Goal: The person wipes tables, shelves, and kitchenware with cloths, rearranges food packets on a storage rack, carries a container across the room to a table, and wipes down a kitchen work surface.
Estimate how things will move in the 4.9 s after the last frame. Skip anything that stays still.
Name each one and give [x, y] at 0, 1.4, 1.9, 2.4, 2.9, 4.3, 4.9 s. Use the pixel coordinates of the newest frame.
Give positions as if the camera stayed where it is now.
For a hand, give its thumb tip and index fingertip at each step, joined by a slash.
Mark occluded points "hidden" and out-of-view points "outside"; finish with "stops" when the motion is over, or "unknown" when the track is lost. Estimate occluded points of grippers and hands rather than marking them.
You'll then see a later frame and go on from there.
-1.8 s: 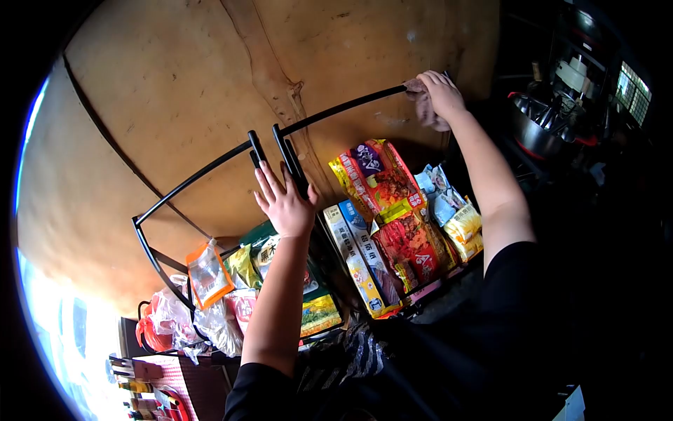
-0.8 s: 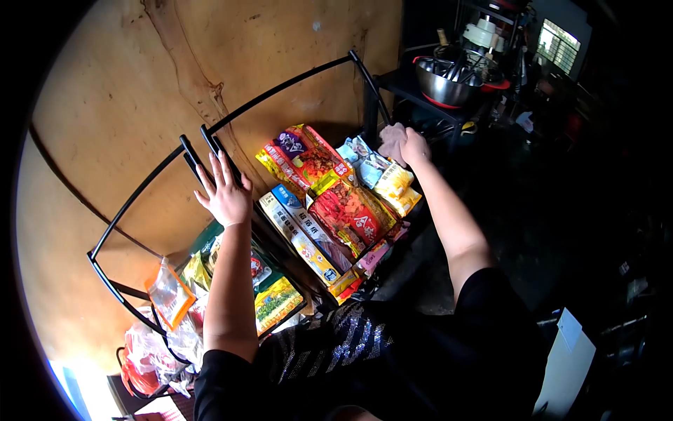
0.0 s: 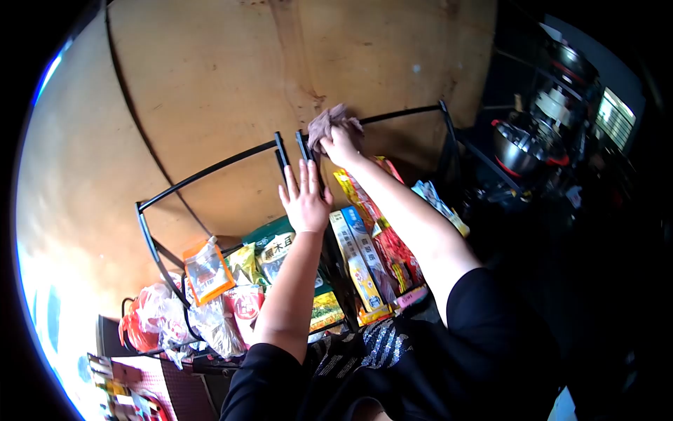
pinkish-mauve cleaning cloth: [330, 123] [268, 153] [217, 168] [147, 216] [140, 228] [185, 322] [206, 357]
left hand: [325, 188]/[311, 161] [161, 258]/[158, 257] [168, 260]/[160, 259] [168, 265]/[157, 258] [170, 268]/[154, 259] [140, 297]/[140, 291] [174, 332]/[171, 324]
right hand: [321, 135]/[321, 127] [256, 155]/[249, 140] [195, 178]/[187, 172] [128, 220]/[125, 213] [138, 254]/[138, 251] [183, 322]/[179, 313] [203, 358]/[202, 352]

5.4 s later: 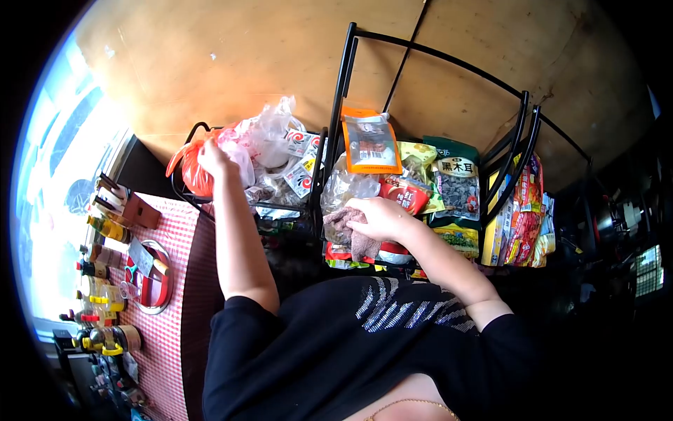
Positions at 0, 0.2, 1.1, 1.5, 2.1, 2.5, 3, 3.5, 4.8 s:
pinkish-mauve cleaning cloth: [351, 228] [355, 225] [357, 215] [361, 215] [385, 205] [386, 219] [415, 231] [411, 238] [389, 276]
small white sachet with red swirl logo: [303, 171] [303, 171] [302, 162] [287, 144] [285, 152] [284, 147] [288, 137] [288, 139] [332, 300]
joined white sachets with red swirl logos: [301, 142] [301, 142] [301, 142] [301, 142] [301, 142] [301, 142] [306, 137] [306, 136] [394, 282]
translucent plastic bag with pink print: [256, 140] [258, 151] [256, 157] stops
left hand: [209, 136]/[213, 136] [282, 144]/[281, 129] [300, 170]/[300, 153] [285, 141]/[273, 147] [294, 177]/[290, 172] [297, 156]/[275, 148] [305, 148]/[285, 135] [300, 146]/[290, 138] [330, 293]/[322, 282]
right hand: [350, 224]/[349, 209] [352, 223]/[351, 206] [355, 212]/[353, 196] [357, 211]/[356, 194] [385, 204]/[384, 187] [384, 217]/[382, 199] [413, 229]/[412, 209] [410, 236]/[410, 218] [385, 241]/[375, 237]

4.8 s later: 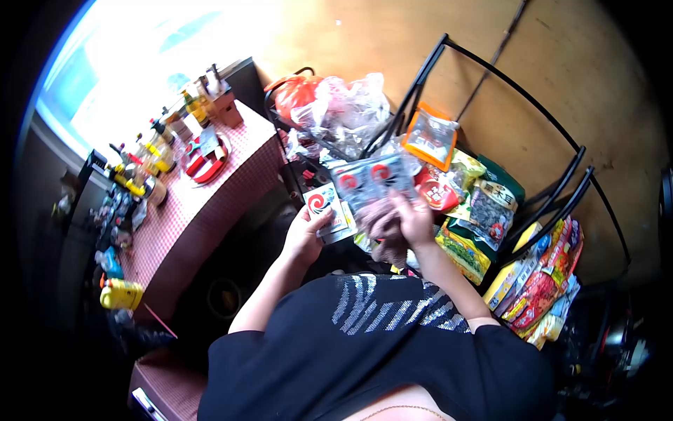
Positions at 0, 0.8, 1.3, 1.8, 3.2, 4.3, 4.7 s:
pinkish-mauve cleaning cloth: [384, 226] [337, 234] [245, 207] [223, 198] [224, 183] [416, 87] [389, 100]
small white sachet with red swirl logo: [327, 213] [317, 204] [187, 175] [193, 169] [201, 164] stops
joined white sachets with red swirl logos: [368, 179] [321, 210] [185, 175] [191, 168] [200, 164] stops
left hand: [329, 210]/[330, 201] [323, 201]/[333, 197] [184, 171]/[183, 168] [191, 161]/[184, 162] [201, 179]/[203, 170] [278, 172]/[286, 162] [303, 180]/[312, 171]
right hand: [395, 193]/[389, 187] [337, 234]/[333, 209] [244, 197]/[244, 180] [224, 191]/[224, 182] [222, 175]/[223, 170] [413, 92]/[434, 77] [383, 116]/[387, 100]

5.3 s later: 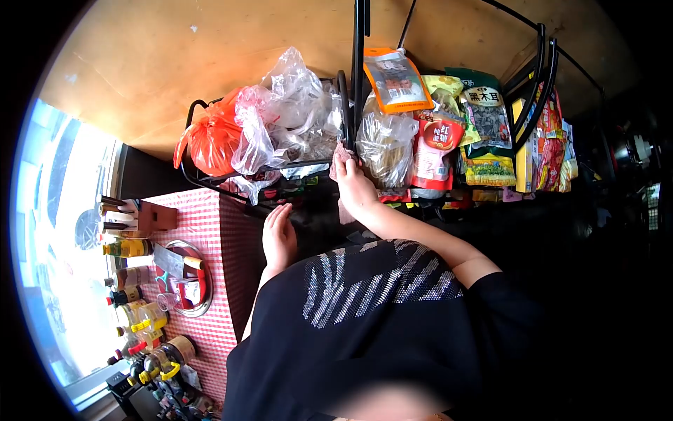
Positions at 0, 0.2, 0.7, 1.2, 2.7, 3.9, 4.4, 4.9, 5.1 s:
pinkish-mauve cleaning cloth: [341, 168] [340, 164] [346, 178] [392, 248] [476, 188] [488, 232] [499, 276] [540, 290] [547, 280]
left hand: [287, 221]/[290, 207] [282, 217]/[286, 202] [349, 161]/[358, 134] [369, 165]/[356, 134] [376, 158]/[356, 132] [376, 160]/[359, 134] [497, 189]/[512, 164] [520, 209]/[527, 183] [524, 210]/[527, 182]
right hand: [345, 179]/[339, 155] [347, 184]/[343, 156] [344, 191]/[348, 169] [393, 238]/[400, 234] [476, 198]/[477, 188] [500, 212]/[503, 210] [514, 271]/[514, 270] [550, 285]/[550, 284] [556, 276]/[554, 274]

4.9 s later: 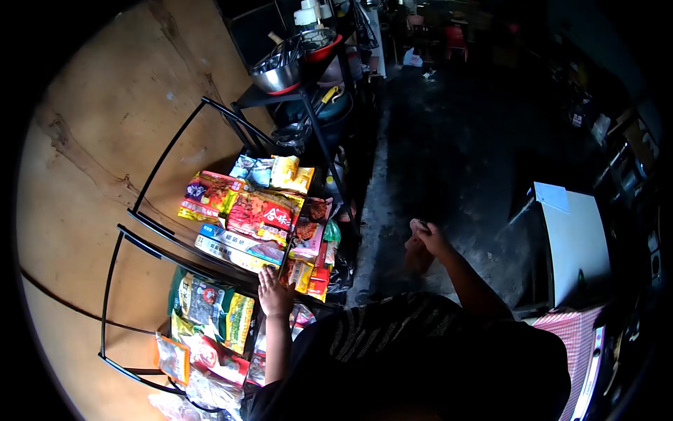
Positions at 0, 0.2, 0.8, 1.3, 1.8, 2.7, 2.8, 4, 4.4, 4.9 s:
pinkish-mauve cleaning cloth: [417, 247] [408, 232] [322, 181] [325, 103] [320, 143] [316, 119] [319, 127] [351, 102] [306, 77] [271, 92]
steel mixing bowl holding tongs: [278, 72] [278, 72] [278, 72] [278, 72] [278, 72] [278, 72] [278, 72] [262, 77] [216, 82] [207, 94]
left hand: [293, 284]/[267, 267] [294, 279]/[267, 267] [311, 197]/[308, 189] [308, 192]/[305, 190] [311, 187]/[309, 188] [314, 125]/[307, 109] [316, 117]/[310, 99] [256, 90]/[248, 78] [216, 100]/[206, 91] [209, 118]/[201, 108]
right hand: [415, 231]/[418, 224] [407, 218]/[408, 214] [322, 169]/[320, 169] [320, 120]/[320, 108] [322, 148]/[319, 140] [314, 132]/[313, 120] [318, 137]/[316, 121] [351, 99]/[349, 93] [296, 68]/[298, 63] [267, 92]/[260, 93]

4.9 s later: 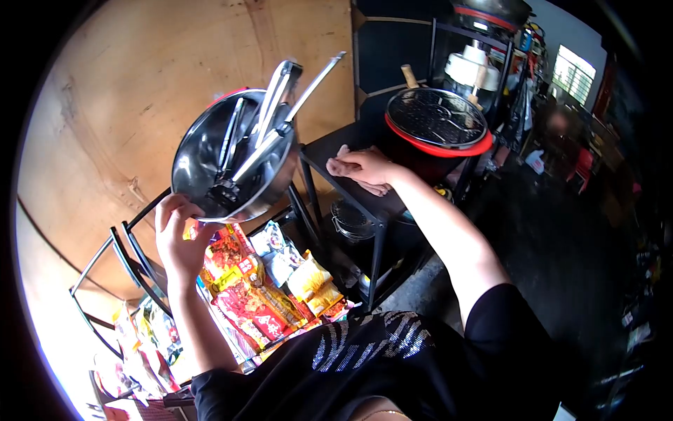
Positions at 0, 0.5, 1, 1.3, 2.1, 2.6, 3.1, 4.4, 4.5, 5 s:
pinkish-mauve cleaning cloth: [352, 172] [390, 192] [441, 237] [441, 273] [452, 264] [416, 192] [469, 197] [485, 203] [485, 198] [481, 221]
steel mixing bowl holding tongs: [236, 156] [261, 196] [291, 188] [328, 140] [341, 128] stops
red basin with perforated steel steamer plate: [437, 122] [437, 122] [437, 122] [437, 122] [437, 122] [437, 122] [440, 122] [443, 137] [442, 135] [441, 130]
left hand: [210, 222]/[194, 210] [241, 266]/[224, 248] [269, 251]/[254, 234] [311, 185]/[301, 166] [352, 183]/[351, 165] [368, 202]/[372, 192] [367, 201]/[373, 191] [367, 200]/[373, 192] [367, 200]/[373, 192] [348, 153]/[336, 127]
right hand: [345, 172]/[339, 163] [393, 193]/[376, 190] [443, 229]/[429, 225] [448, 269]/[433, 262] [458, 252]/[454, 235] [408, 173]/[406, 172] [481, 155]/[476, 156] [490, 164]/[483, 162] [492, 159]/[484, 158] [493, 186]/[483, 187]

